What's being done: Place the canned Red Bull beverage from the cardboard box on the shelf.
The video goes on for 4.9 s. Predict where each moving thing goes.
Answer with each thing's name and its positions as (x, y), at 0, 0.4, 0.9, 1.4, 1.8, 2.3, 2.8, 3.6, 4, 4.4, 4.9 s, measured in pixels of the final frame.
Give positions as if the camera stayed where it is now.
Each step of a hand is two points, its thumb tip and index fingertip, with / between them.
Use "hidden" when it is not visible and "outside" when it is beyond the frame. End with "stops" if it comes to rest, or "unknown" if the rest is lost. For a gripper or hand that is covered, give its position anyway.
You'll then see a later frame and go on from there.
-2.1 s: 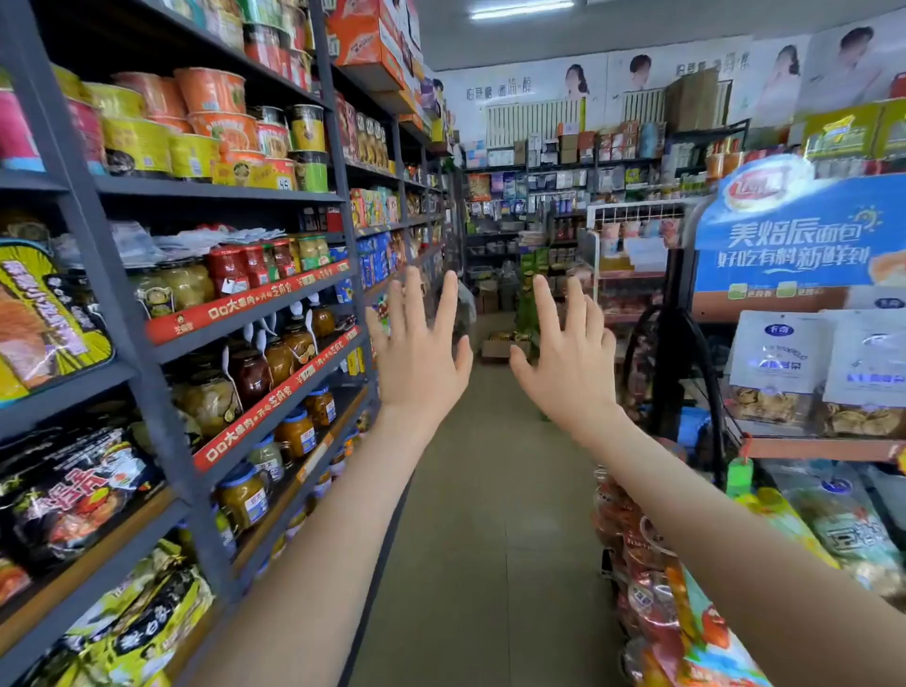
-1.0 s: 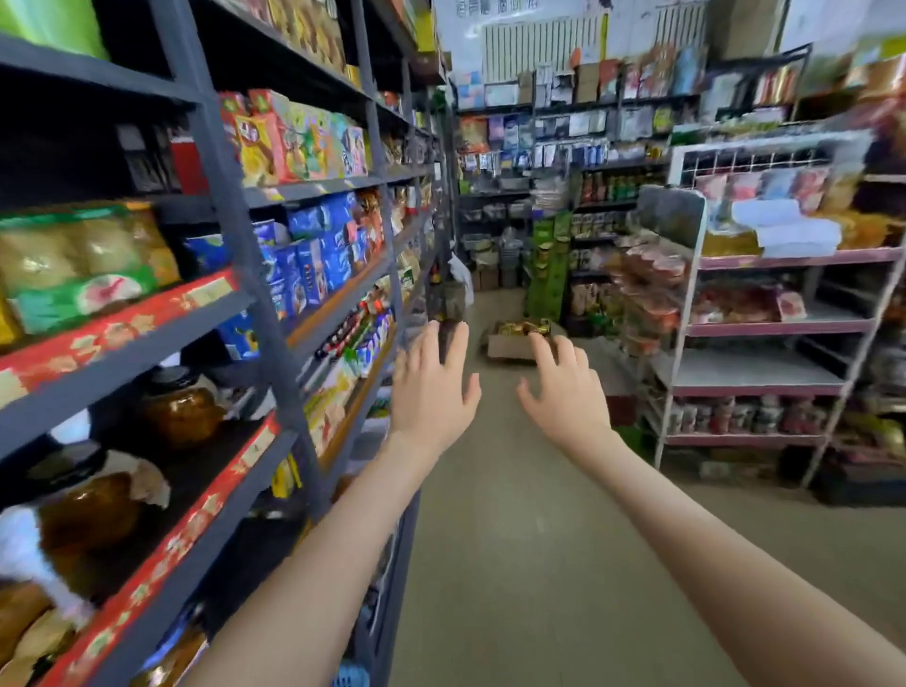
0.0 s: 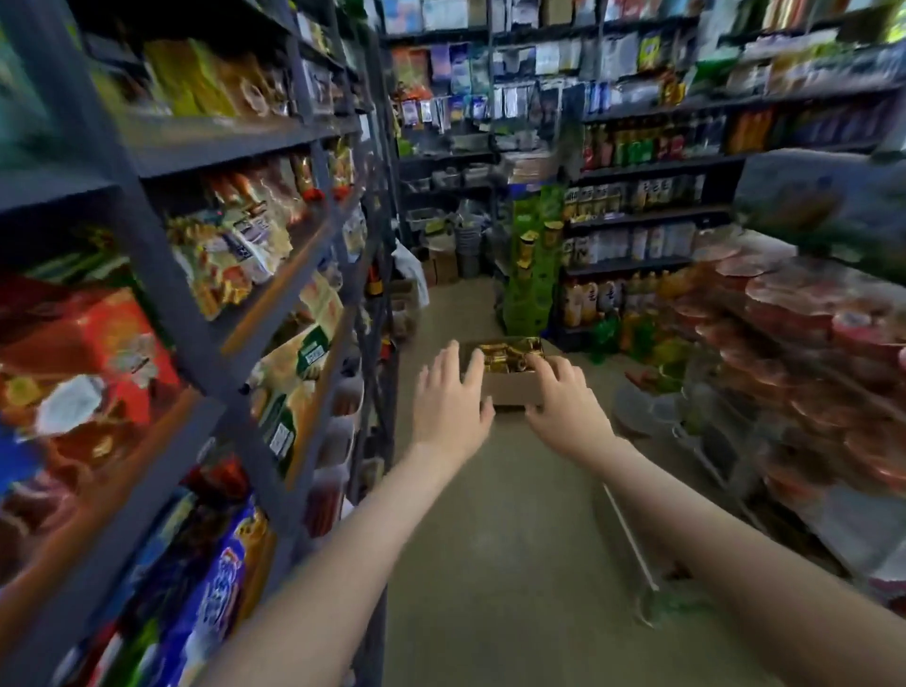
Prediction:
gold Red Bull can: hidden hidden hidden hidden hidden hidden (522, 286) (512, 362) (518, 328) (526, 246) (574, 188)
gold Red Bull can: hidden hidden hidden hidden hidden hidden (526, 283) (520, 346) (524, 315) (533, 238) (585, 184)
left hand: (489, 390)/(476, 342) (482, 275)/(476, 250) (485, 232)/(481, 216) (524, 225)/(521, 215) (512, 231)/(506, 222) (498, 238)/(488, 231) (531, 288)/(515, 287) (518, 360)/(504, 361) (522, 327)/(508, 330) (532, 235)/(518, 250) (583, 178)/(568, 185)
right hand: (531, 402)/(533, 352) (513, 281)/(511, 252) (499, 243)/(501, 223) (539, 233)/(539, 218) (524, 235)/(518, 223) (510, 242)/(500, 235) (539, 278)/(524, 279) (526, 349)/(512, 341) (527, 317)/(516, 313) (535, 237)/(524, 235) (582, 190)/(580, 181)

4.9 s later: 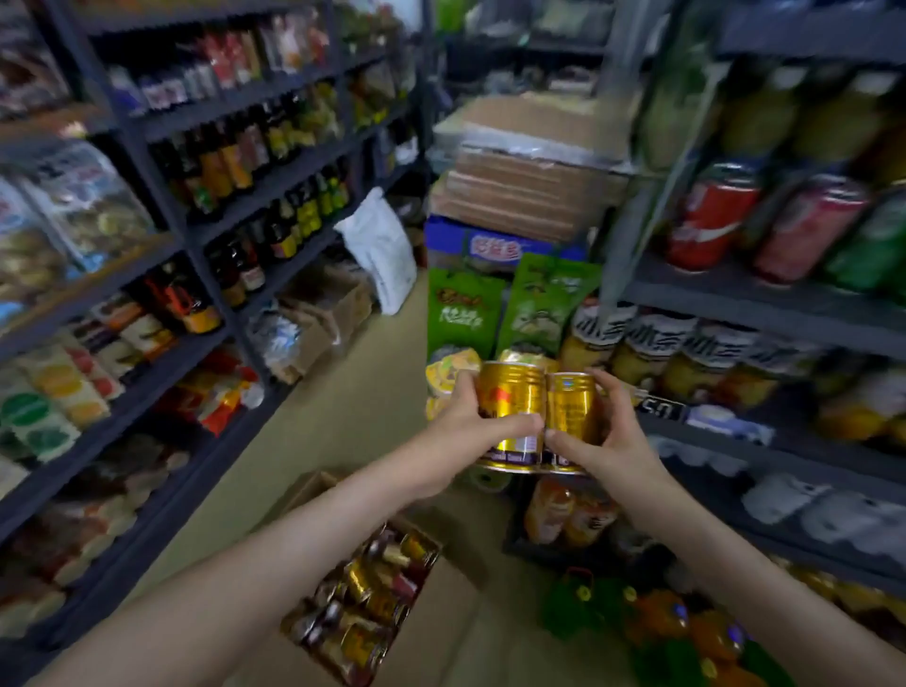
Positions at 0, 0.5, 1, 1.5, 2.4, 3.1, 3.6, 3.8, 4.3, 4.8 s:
gold Red Bull can: (511, 414) outside hidden outside outside outside outside outside outside outside
gold Red Bull can: (572, 418) outside hidden hidden outside outside outside outside outside outside
left hand: (543, 421)/(504, 377) outside unknown
right hand: (543, 436)/(577, 369) outside unknown

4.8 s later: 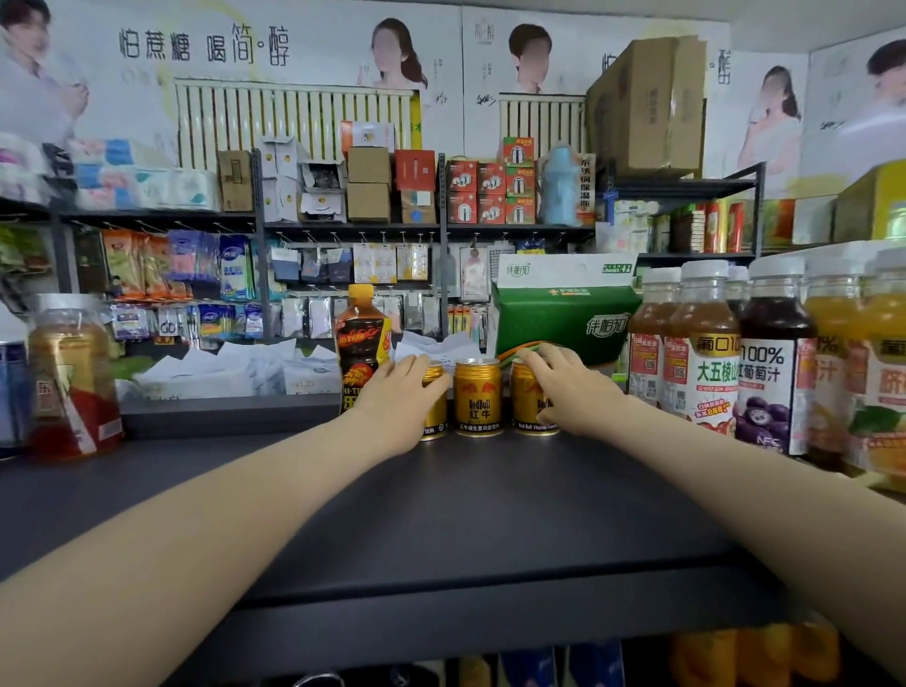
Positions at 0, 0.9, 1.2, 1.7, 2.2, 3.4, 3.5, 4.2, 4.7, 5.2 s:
left hand: (418, 410)/(451, 362) (160, 649)/(160, 574) unknown
right hand: (541, 412)/(521, 343) (284, 632)/(296, 597) unknown

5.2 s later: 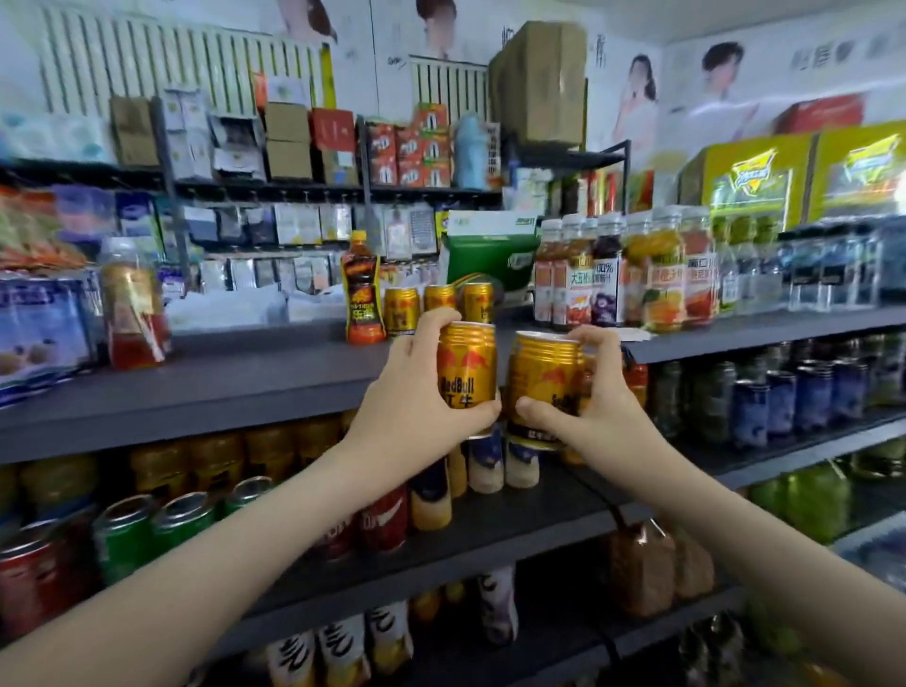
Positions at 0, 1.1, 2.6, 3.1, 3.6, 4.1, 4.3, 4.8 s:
gold Red Bull can: (466, 374) (441, 322) (422, 322) (411, 319) (412, 318) (411, 315) (416, 312) (409, 313)
gold Red Bull can: (545, 390) (509, 298) stops
left hand: (507, 400)/(465, 307) (471, 318)/(438, 282) (443, 322)/(427, 281) (428, 342)/(422, 276) (428, 342)/(413, 270) (389, 344)/(398, 285) (408, 332)/(416, 277) (403, 323)/(409, 281)
right hand: (519, 402)/(559, 343) (488, 309)/(496, 273) (495, 300)/(494, 281) (509, 312)/(484, 275) (439, 309)/(423, 261) (412, 322)/(402, 290) (407, 322)/(409, 288) (397, 336)/(401, 290)

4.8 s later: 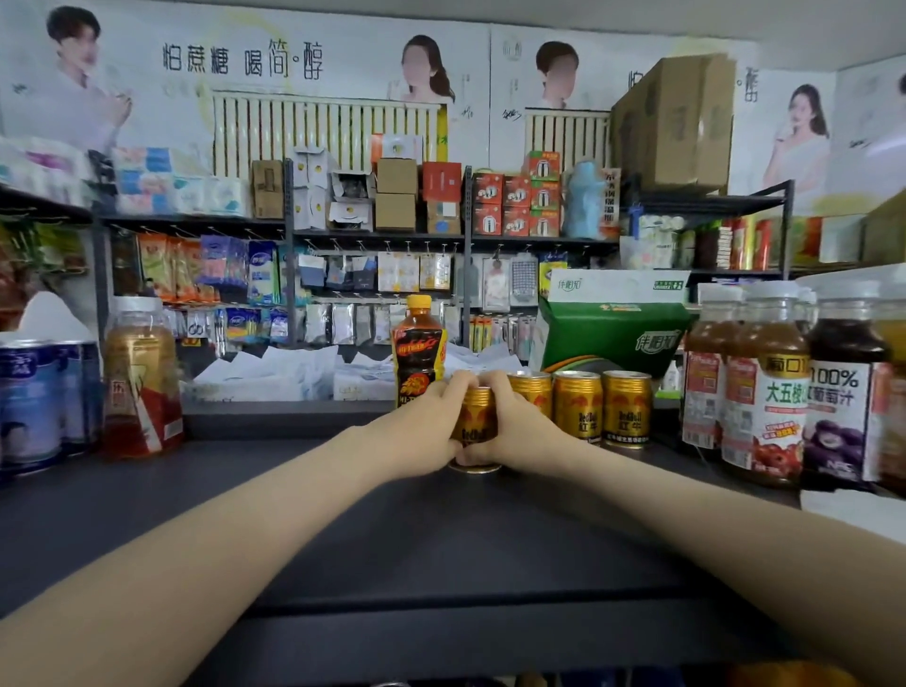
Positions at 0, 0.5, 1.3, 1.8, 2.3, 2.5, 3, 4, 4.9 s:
left hand: (465, 442)/(482, 375) (434, 478)/(431, 403) unknown
right hand: (455, 460)/(471, 385) (476, 462)/(471, 357) unknown

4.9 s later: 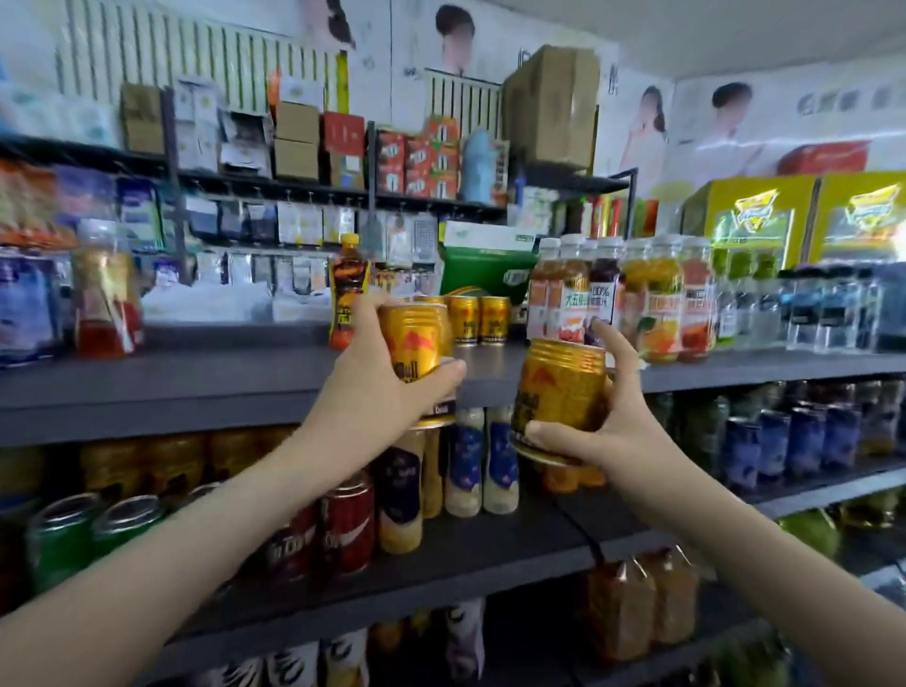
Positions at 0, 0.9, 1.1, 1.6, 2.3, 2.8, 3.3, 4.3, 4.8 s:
gold Red Bull can: hidden (417, 311) (417, 311) (417, 311) (417, 311) (403, 318) (407, 321) (464, 329) hidden
gold Red Bull can: (418, 363) (402, 326) (411, 326) (420, 325) (460, 325) (495, 322) (483, 323) (542, 328) hidden
gold Red Bull can: (559, 402) (444, 325) (444, 322) (448, 321) (447, 320) (446, 320) (446, 320) (446, 320) hidden
left hand: (463, 360)/(404, 304) (416, 330)/(377, 292) (415, 348)/(387, 297) (425, 343)/(385, 296) (470, 347)/(433, 292) (411, 325)/(392, 287) (422, 325)/(400, 293) (373, 542)/(372, 516) unknown
right hand: (529, 433)/(581, 318) (436, 337)/(446, 296) (426, 331)/(441, 293) (433, 327)/(445, 299) (444, 330)/(436, 298) (484, 325)/(486, 294) (476, 325)/(475, 294) (369, 517)/(345, 489) unknown

